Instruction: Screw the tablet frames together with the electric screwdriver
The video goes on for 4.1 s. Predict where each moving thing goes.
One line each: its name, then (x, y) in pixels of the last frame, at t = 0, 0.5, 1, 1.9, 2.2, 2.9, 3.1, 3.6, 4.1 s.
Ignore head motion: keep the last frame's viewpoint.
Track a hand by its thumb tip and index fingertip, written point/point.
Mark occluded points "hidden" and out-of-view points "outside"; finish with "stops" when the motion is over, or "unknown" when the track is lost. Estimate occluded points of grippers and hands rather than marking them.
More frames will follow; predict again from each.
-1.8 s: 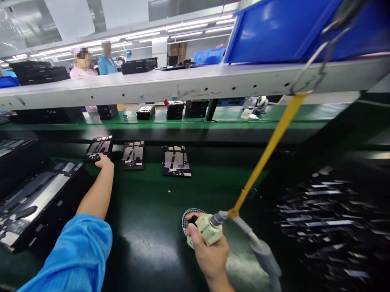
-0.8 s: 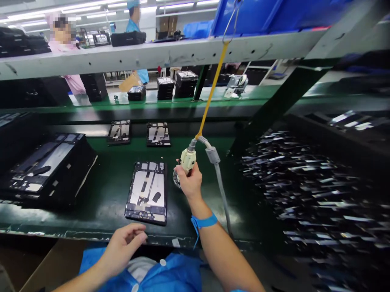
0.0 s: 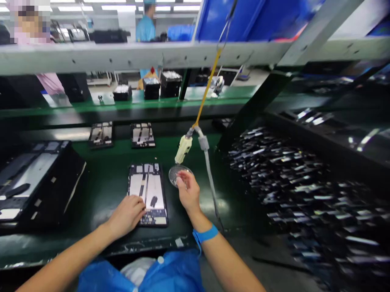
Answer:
cream electric screwdriver: (183, 148) (183, 148) (183, 148) (183, 148) (183, 148) (185, 157) (181, 157) (179, 158) (176, 158)
black and silver tablet frame: (147, 194) (148, 191) (147, 191) (147, 190) (146, 190) (150, 170) stops
left hand: (145, 209)/(146, 208) (141, 202)/(142, 205) (141, 224)/(149, 219) (141, 223)/(148, 219) (141, 224)/(149, 221) (151, 194)/(153, 191) stops
right hand: (179, 177)/(179, 172) (179, 178)/(178, 174) (177, 180)/(175, 177) (180, 177)/(177, 178) (182, 173)/(186, 166) (179, 159)/(183, 155) (176, 160)/(180, 157) stops

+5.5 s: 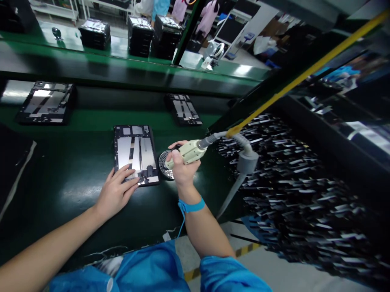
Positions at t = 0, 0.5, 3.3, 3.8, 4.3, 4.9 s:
cream electric screwdriver: (190, 152) (187, 153) hidden (186, 158) (188, 155) (181, 153)
black and silver tablet frame: (136, 155) (141, 155) (74, 114) stops
black and silver tablet frame: (47, 103) (47, 103) outside hidden hidden (132, 188)
left hand: (135, 184)/(139, 180) (134, 185)/(139, 180) (38, 70)/(21, 60) unknown

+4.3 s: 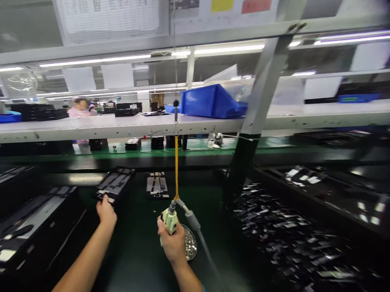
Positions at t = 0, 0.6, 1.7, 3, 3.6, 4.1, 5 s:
cream electric screwdriver: (170, 221) (167, 218) (169, 217) (178, 218) (174, 220) (173, 221) (159, 226)
black and silver tablet frame: hidden (132, 260) (138, 257) (140, 241) (140, 226) stops
right hand: (158, 220)/(159, 217) (155, 219)/(159, 216) (157, 218)/(160, 215) (163, 216)/(166, 213) (161, 218)/(165, 214) (161, 219)/(165, 215) (150, 226)/(153, 219)

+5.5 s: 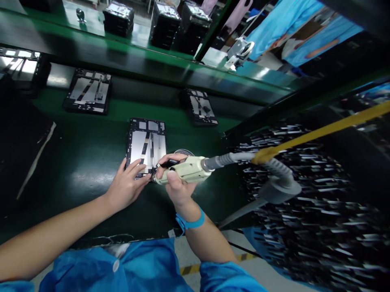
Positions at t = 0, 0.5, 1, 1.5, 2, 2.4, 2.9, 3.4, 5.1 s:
cream electric screwdriver: (186, 170) (179, 174) (216, 156) (213, 154) (212, 153) (201, 164) (178, 167) (177, 172) hidden
black and silver tablet frame: (147, 148) (182, 143) (171, 150) (180, 147) (176, 147) (145, 148) (133, 145) (136, 146) (89, 88)
right hand: (170, 171)/(172, 158) (153, 175)/(157, 165) (200, 149)/(202, 146) (195, 148)/(198, 146) (194, 148)/(198, 145) (183, 160)/(186, 151) (161, 168)/(164, 156) (157, 172)/(161, 160) unknown

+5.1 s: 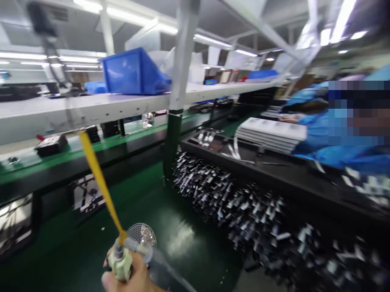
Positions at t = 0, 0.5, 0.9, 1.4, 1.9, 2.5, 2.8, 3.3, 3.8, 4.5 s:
cream electric screwdriver: hidden (110, 259) (109, 248) (119, 234) (120, 230) (121, 231) (123, 231) (123, 230) (127, 229) (128, 230)

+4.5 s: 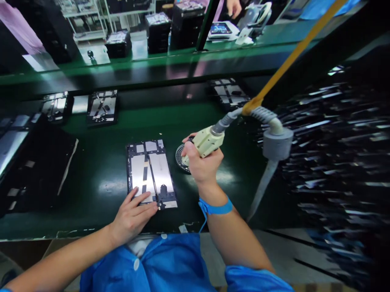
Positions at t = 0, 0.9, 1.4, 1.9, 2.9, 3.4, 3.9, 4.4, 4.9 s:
cream electric screwdriver: (205, 142) (208, 140) (209, 141) (178, 154) (192, 157) (211, 142) (211, 140) (166, 157) (162, 161)
black and silver tablet frame: (151, 174) (150, 152) (150, 153) (149, 151) stops
left hand: (149, 211)/(157, 209) (151, 181)/(156, 177) (149, 181)/(154, 178) (151, 178)/(156, 175) stops
right hand: (185, 141)/(188, 138) (188, 139)/(193, 135) (189, 139)/(195, 135) (161, 156)/(165, 146) (172, 155)/(175, 146) (193, 138)/(198, 136) (194, 137)/(200, 135) (148, 161)/(153, 151) (144, 165)/(148, 154)

